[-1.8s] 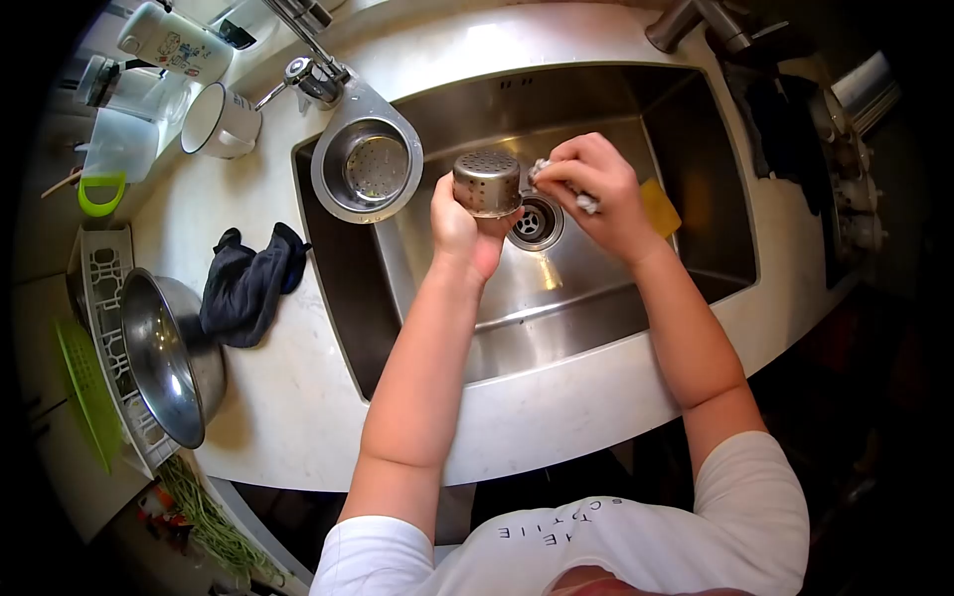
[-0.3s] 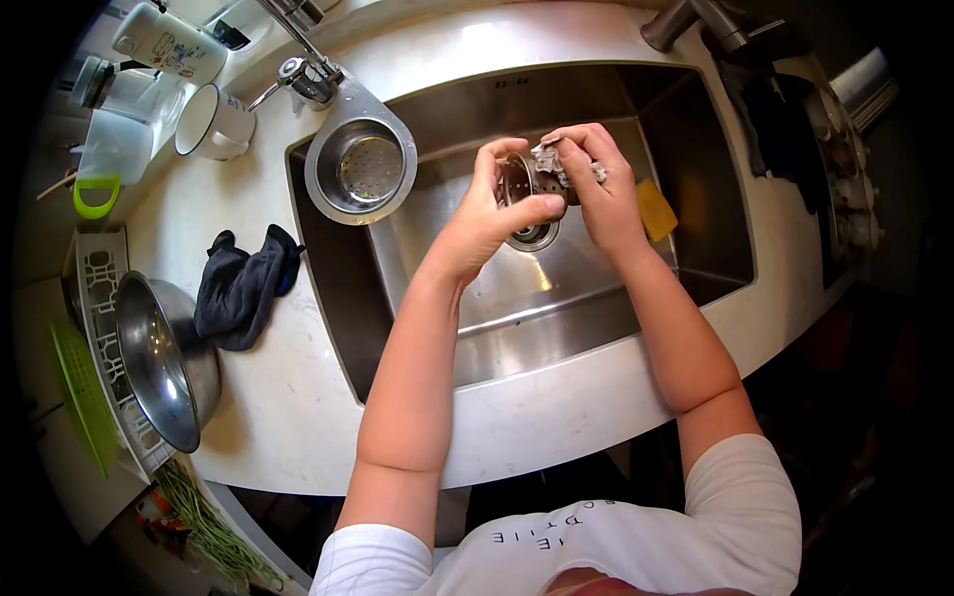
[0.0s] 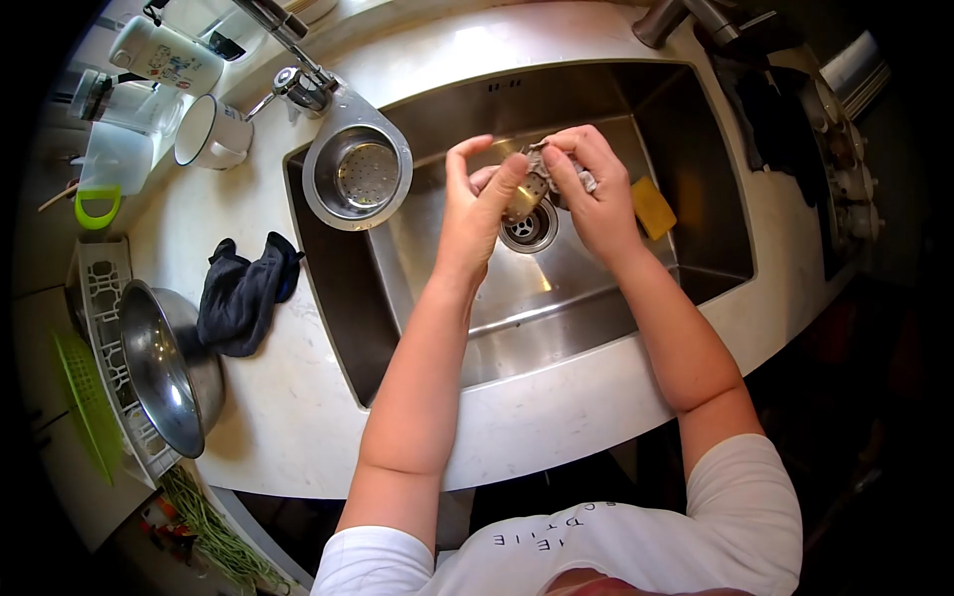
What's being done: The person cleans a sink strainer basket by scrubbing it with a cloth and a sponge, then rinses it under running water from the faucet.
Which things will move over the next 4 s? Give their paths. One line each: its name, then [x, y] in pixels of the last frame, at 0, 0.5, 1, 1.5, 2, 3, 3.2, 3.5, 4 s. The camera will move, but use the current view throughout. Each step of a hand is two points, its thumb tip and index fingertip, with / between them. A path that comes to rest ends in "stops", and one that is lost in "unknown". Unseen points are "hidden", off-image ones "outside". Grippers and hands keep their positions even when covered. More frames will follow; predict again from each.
perforated metal strainer basket: [520, 191] [486, 205] [494, 209] [499, 206] [496, 196] [503, 197] [505, 190] stops
crumpled white cloth: [560, 171] [529, 204] [541, 217] [555, 198] [571, 175] [552, 196] [565, 182] stops
left hand: [527, 159]/[503, 147] [454, 156]/[491, 163] [465, 171]/[500, 165] [470, 175]/[504, 173] [460, 153]/[505, 155] [483, 157]/[500, 160] [476, 150]/[497, 157] [472, 152]/[503, 156] [447, 147]/[515, 151]
right hand: [548, 156]/[548, 147] [506, 192]/[513, 185] [515, 199]/[521, 193] [526, 181]/[530, 174] [538, 174]/[545, 165] [524, 174]/[529, 167] [538, 167]/[543, 160] stops

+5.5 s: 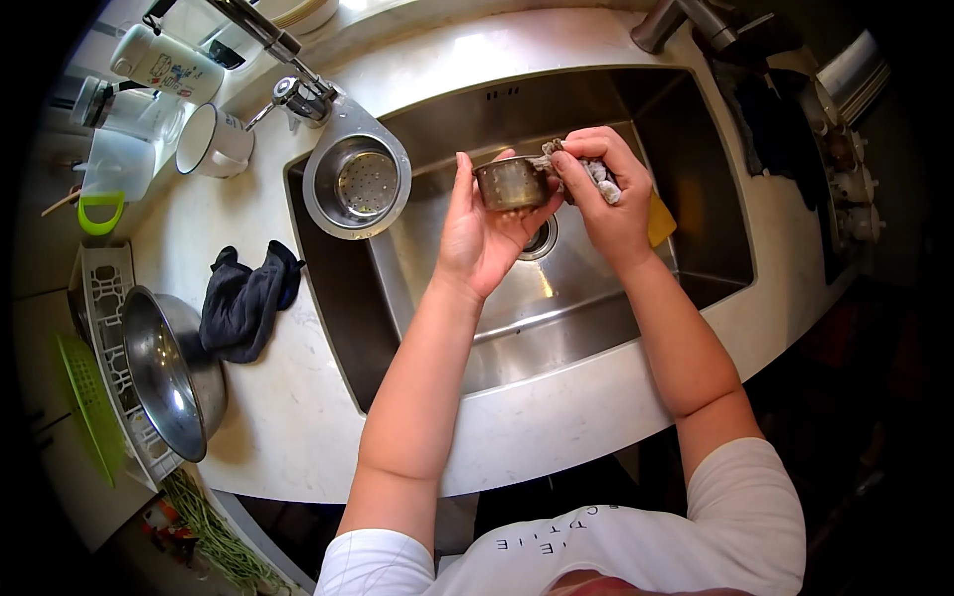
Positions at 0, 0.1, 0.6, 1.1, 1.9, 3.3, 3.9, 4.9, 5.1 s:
perforated metal strainer basket: [511, 183] [516, 182] [506, 172] [508, 178] [519, 173] [449, 167] [450, 169] [452, 175] [451, 179]
crumpled white cloth: [590, 173] [585, 176] [551, 219] [589, 182] [592, 171] hidden hidden hidden hidden
left hand: [459, 149]/[519, 155] [470, 148]/[522, 156] [468, 152]/[510, 154] [453, 151]/[515, 144] [510, 163]/[509, 139] [446, 152]/[446, 150] [448, 154]/[450, 154] stops
right hand: [560, 158]/[566, 153] [556, 162]/[563, 156] [518, 205]/[522, 198] [556, 169]/[559, 160] [565, 156]/[565, 147] [509, 222]/[508, 226] [511, 229]/[507, 230] [516, 212]/[507, 189] [527, 212]/[515, 183]

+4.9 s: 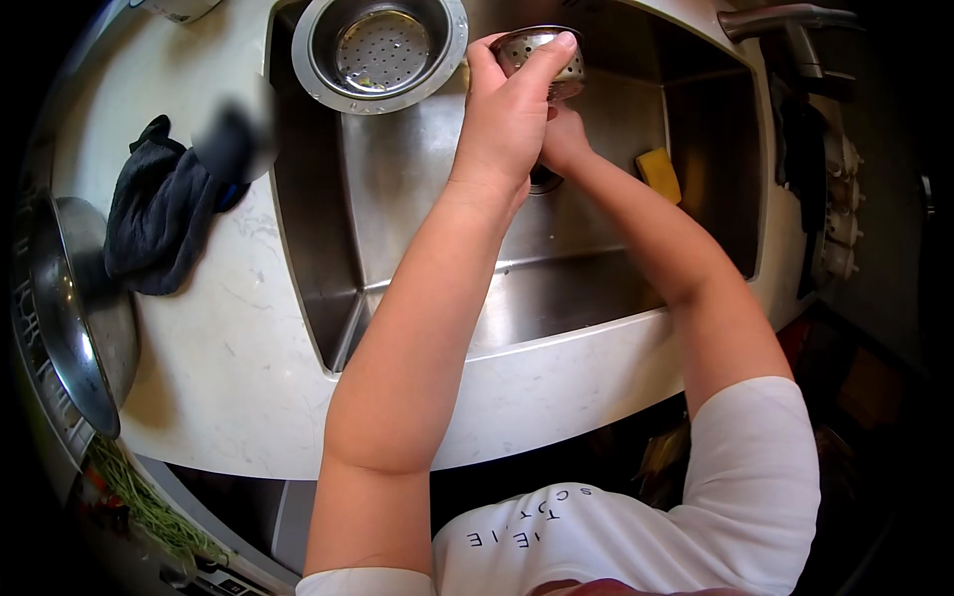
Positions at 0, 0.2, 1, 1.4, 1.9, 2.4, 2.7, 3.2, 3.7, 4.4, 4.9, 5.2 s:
perforated metal strainer basket: [541, 61] [540, 65] [535, 62] [534, 59] [538, 61] [544, 64] [539, 61] [544, 66] [535, 79] [556, 91] [562, 92] [568, 90]
crumpled white cloth: hidden hidden hidden hidden [576, 168] [549, 161] [544, 187] [572, 190] [727, 445] hidden hidden hidden
left hand: [568, 35]/[536, 40] [567, 38]/[537, 42] [566, 34]/[528, 42] [559, 29]/[530, 39] [567, 32]/[532, 42] [570, 38]/[536, 46] [557, 32]/[534, 42] [557, 40]/[536, 42] [539, 46]/[544, 52] [574, 69]/[545, 63] [578, 68]/[552, 63] [584, 68]/[564, 61]
right hand: [529, 137]/[525, 110] [540, 141]/[535, 106] [532, 130]/[529, 86] [535, 134]/[528, 88] [563, 163]/[585, 137] [546, 186]/[529, 168] [516, 165]/[511, 168] [580, 202]/[560, 161] [739, 464]/[741, 417] [782, 370]/[793, 357] [824, 112]/[832, 83] [669, 149]/[658, 146]

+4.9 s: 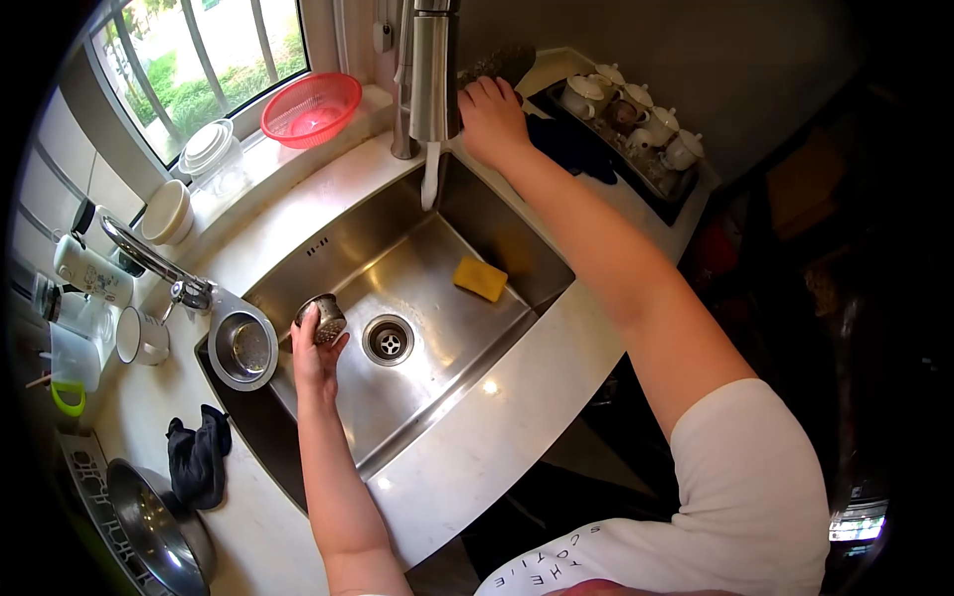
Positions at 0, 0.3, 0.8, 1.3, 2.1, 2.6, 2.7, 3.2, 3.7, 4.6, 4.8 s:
perforated metal strainer basket: [322, 319] [322, 316] [339, 317] [420, 298] [428, 326] [429, 327] [425, 330] [439, 323] [373, 324] [352, 319] [366, 319]
yellow and green sponge: [480, 279] [480, 279] [480, 279] [480, 279] [480, 279] [480, 279] [480, 279] [480, 279] [480, 279] [422, 308] [463, 249]
left hand: [311, 307]/[313, 305] [312, 305]/[315, 300] [324, 302]/[333, 303] [340, 303]/[343, 305] [339, 304]/[352, 306] [340, 303]/[350, 307] [341, 304]/[352, 308] [344, 304]/[354, 308] [383, 326]/[365, 307] [324, 304]/[352, 303] [341, 305]/[373, 306]
right hand: [477, 125]/[465, 96] [424, 276]/[425, 276] [423, 266]/[406, 282] [410, 284]/[410, 297] [444, 340]/[441, 336] [412, 310]/[429, 323] [408, 311]/[427, 328] [447, 316]/[441, 302] [391, 319]/[397, 335] [414, 293]/[402, 300] [448, 238]/[447, 237]

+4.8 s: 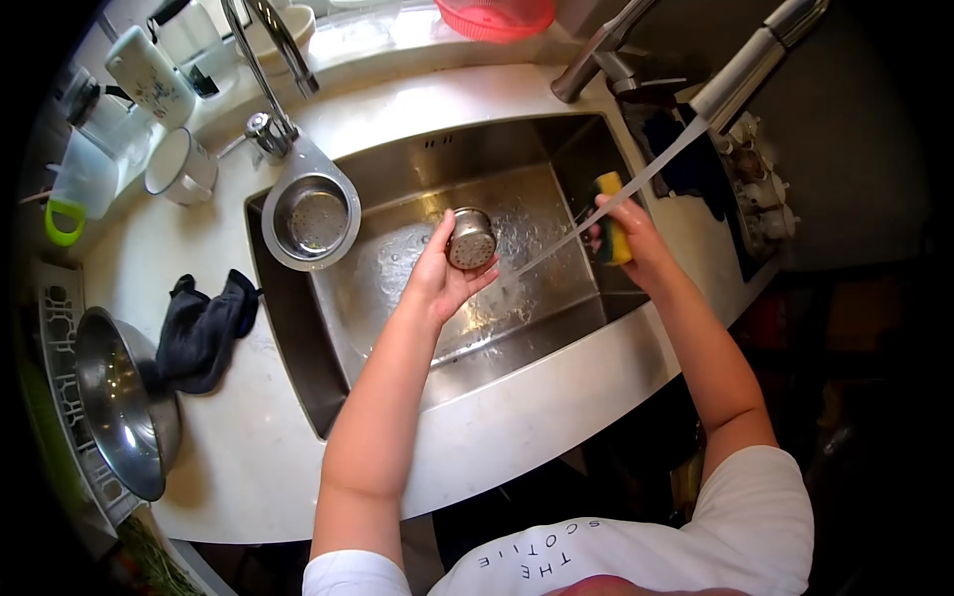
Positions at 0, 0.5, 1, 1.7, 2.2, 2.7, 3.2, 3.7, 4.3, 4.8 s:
perforated metal strainer basket: [471, 240] [549, 252] [459, 222] [455, 226] [455, 224] [459, 239] [446, 232] [454, 241] [458, 244] [443, 250]
yellow and green sponge: [611, 219] [645, 170] [646, 127] [447, 233] [467, 205] [464, 209] [447, 242] [457, 203] [468, 210] [430, 229]
left hand: [453, 215]/[482, 230] [529, 223]/[551, 238] [434, 200]/[451, 210] [418, 213]/[453, 209] [422, 207]/[452, 204] [444, 224]/[442, 209] [440, 236]/[439, 217] [434, 234]/[440, 215] [427, 240]/[443, 216] [420, 235]/[429, 216]
right hand: [602, 201]/[595, 198] [634, 147]/[632, 141] [641, 103]/[639, 88] [464, 241]/[456, 228] [473, 205]/[471, 192] [461, 217]/[465, 207] [447, 246]/[455, 235] [456, 208]/[463, 198] [466, 210]/[473, 203] [433, 235]/[438, 221]

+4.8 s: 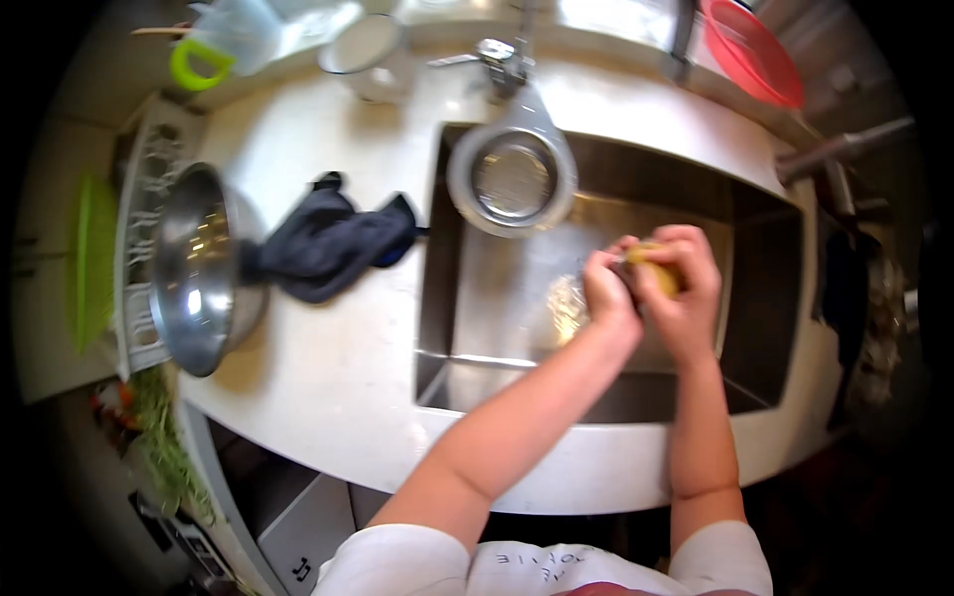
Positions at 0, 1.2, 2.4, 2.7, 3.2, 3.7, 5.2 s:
perforated metal strainer basket: [626, 277] [626, 271] [636, 274] [638, 274] [628, 272] [631, 275] [677, 255]
yellow and green sponge: [653, 270] [680, 269] [680, 273] [685, 260] [666, 273] [680, 269] [700, 259]
left hand: [611, 251]/[627, 236] [611, 248]/[617, 225] [615, 246]/[626, 223] [625, 249]/[638, 227] [620, 254]/[631, 225] [620, 252]/[639, 227] [640, 218]/[662, 217]
right hand: [639, 268]/[652, 258] [668, 267]/[680, 259] [669, 269]/[680, 264] [674, 255]/[684, 251] [657, 271]/[668, 267] [667, 265]/[675, 261] [700, 232]/[699, 228]

